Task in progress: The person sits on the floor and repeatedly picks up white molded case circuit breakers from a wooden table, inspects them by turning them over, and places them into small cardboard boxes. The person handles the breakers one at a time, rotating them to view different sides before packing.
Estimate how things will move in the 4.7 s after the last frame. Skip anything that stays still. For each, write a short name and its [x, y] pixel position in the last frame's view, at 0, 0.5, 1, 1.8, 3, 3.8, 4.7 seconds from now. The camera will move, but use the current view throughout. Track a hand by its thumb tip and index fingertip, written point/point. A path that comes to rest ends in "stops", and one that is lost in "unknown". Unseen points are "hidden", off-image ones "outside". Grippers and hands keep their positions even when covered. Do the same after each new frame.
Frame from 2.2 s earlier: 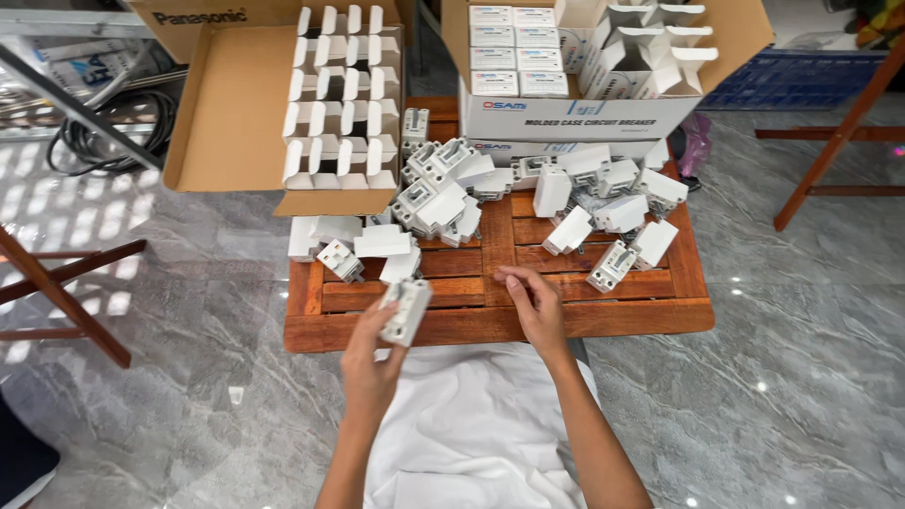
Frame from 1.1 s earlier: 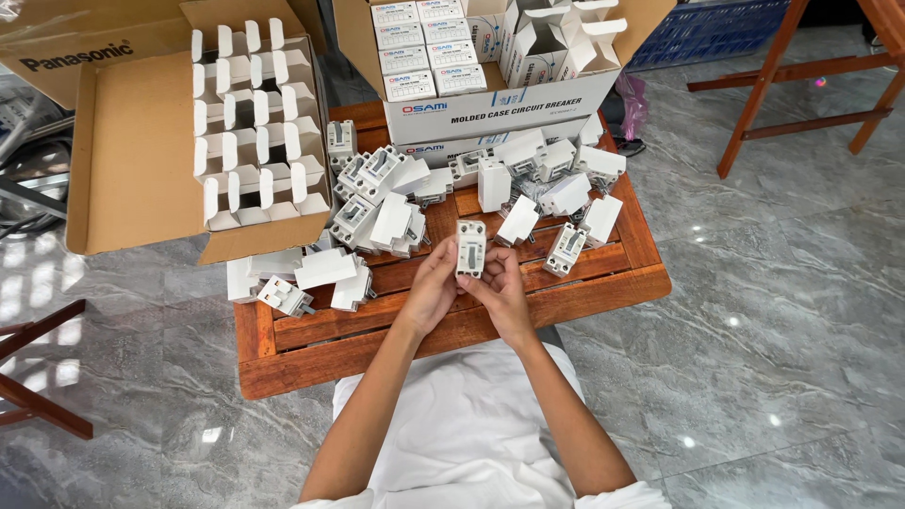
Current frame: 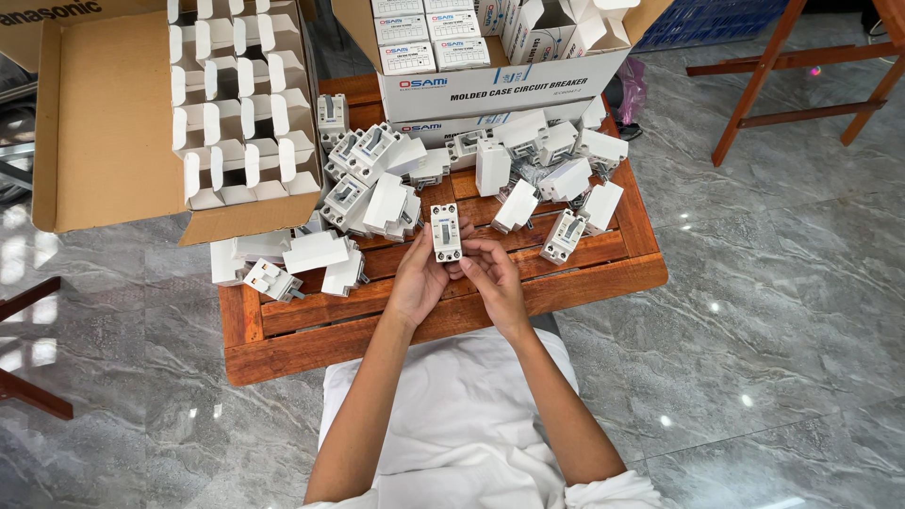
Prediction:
white circuit breaker: [445, 233] [448, 232] [451, 235] [460, 240] [455, 252] [462, 254] [447, 244]
left hand: [430, 225]/[454, 215] [431, 224]/[457, 218] [433, 226]/[450, 226] [445, 235]/[451, 218] [438, 233]/[454, 216] [444, 237]/[459, 218] [426, 230]/[444, 215]
right hand: [464, 259]/[465, 241] [470, 255]/[466, 239] [476, 254]/[468, 238] [487, 251]/[476, 236] [442, 282]/[469, 223] [460, 266]/[475, 231] [466, 260]/[462, 235]

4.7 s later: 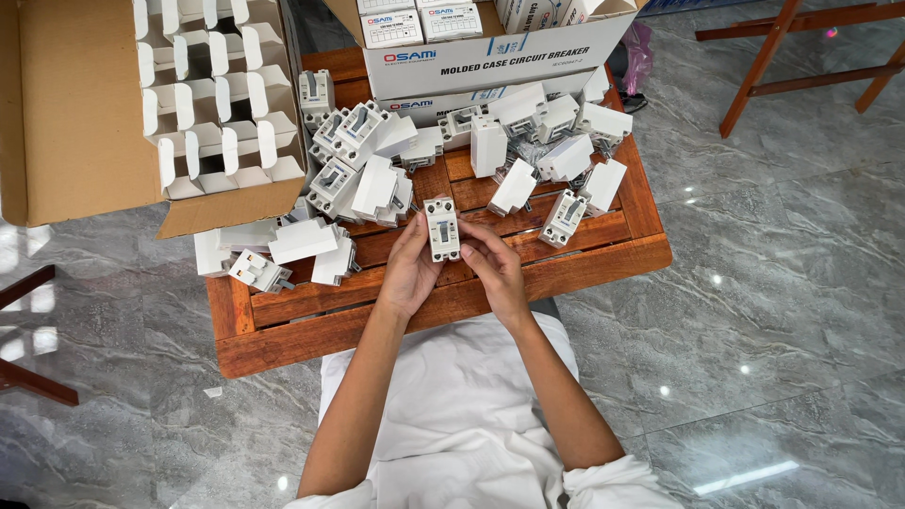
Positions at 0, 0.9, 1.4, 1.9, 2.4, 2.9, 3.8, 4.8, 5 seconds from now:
white circuit breaker: [443, 229] [446, 233] [442, 235] [443, 230] [453, 231] [459, 234] [461, 232] [448, 229] [447, 229]
left hand: [421, 215]/[439, 198] [427, 214]/[446, 201] [423, 219]/[448, 212] [421, 218]/[439, 205] [436, 229]/[442, 207] [442, 229]/[455, 207] [462, 250]/[457, 209] [422, 218]/[447, 210] [422, 217]/[449, 212]
right hand: [462, 247]/[458, 220] [446, 259]/[449, 226] [444, 259]/[438, 243] [451, 257]/[458, 220] [448, 257]/[462, 219] [447, 252]/[469, 220] [451, 252]/[472, 217] [455, 252]/[464, 217] [459, 249]/[463, 217]

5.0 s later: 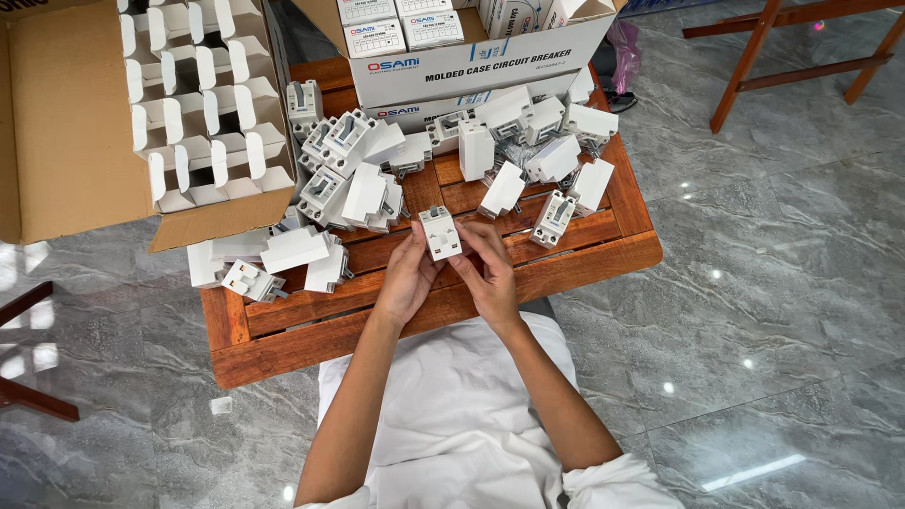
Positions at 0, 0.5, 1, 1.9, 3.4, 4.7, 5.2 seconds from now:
left hand: [415, 223]/[442, 216] [419, 224]/[433, 209] [425, 228]/[426, 204] [433, 234]/[427, 205] [442, 243]/[431, 211] [429, 237]/[429, 211] [435, 238]/[431, 209]
right hand: [452, 253]/[454, 221] [455, 254]/[458, 220] [451, 253]/[466, 213] [468, 247]/[468, 216] [483, 235]/[476, 214] [466, 245]/[459, 214] [472, 239]/[457, 219]

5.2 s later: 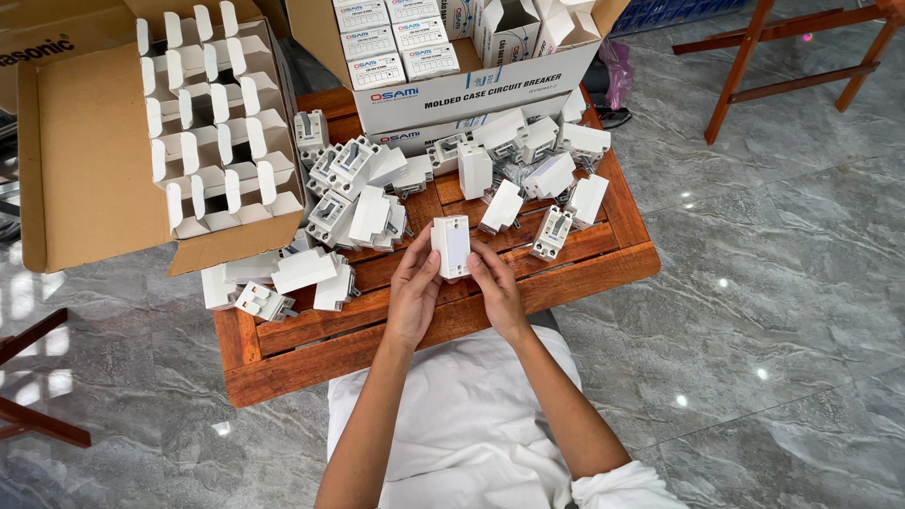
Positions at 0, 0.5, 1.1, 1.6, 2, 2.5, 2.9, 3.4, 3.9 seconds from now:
white circuit breaker: [451, 246] [453, 245] [456, 256] [459, 254] [460, 253] [461, 239] [461, 243] [465, 247] [478, 255]
left hand: [436, 252]/[432, 225] [436, 253]/[431, 226] [433, 253]/[445, 238] [437, 250]/[442, 250] [435, 247]/[440, 256] [455, 257]/[440, 230] [462, 266]/[438, 226] [458, 267]/[448, 238] [467, 272]/[466, 261]
right hand: [472, 253]/[457, 234] [482, 249]/[467, 236] [479, 254]/[474, 224] [484, 253]/[469, 224] [486, 251]/[468, 225] [483, 251]/[472, 223] [474, 257]/[470, 227] [477, 255]/[477, 221] [492, 248]/[480, 227]

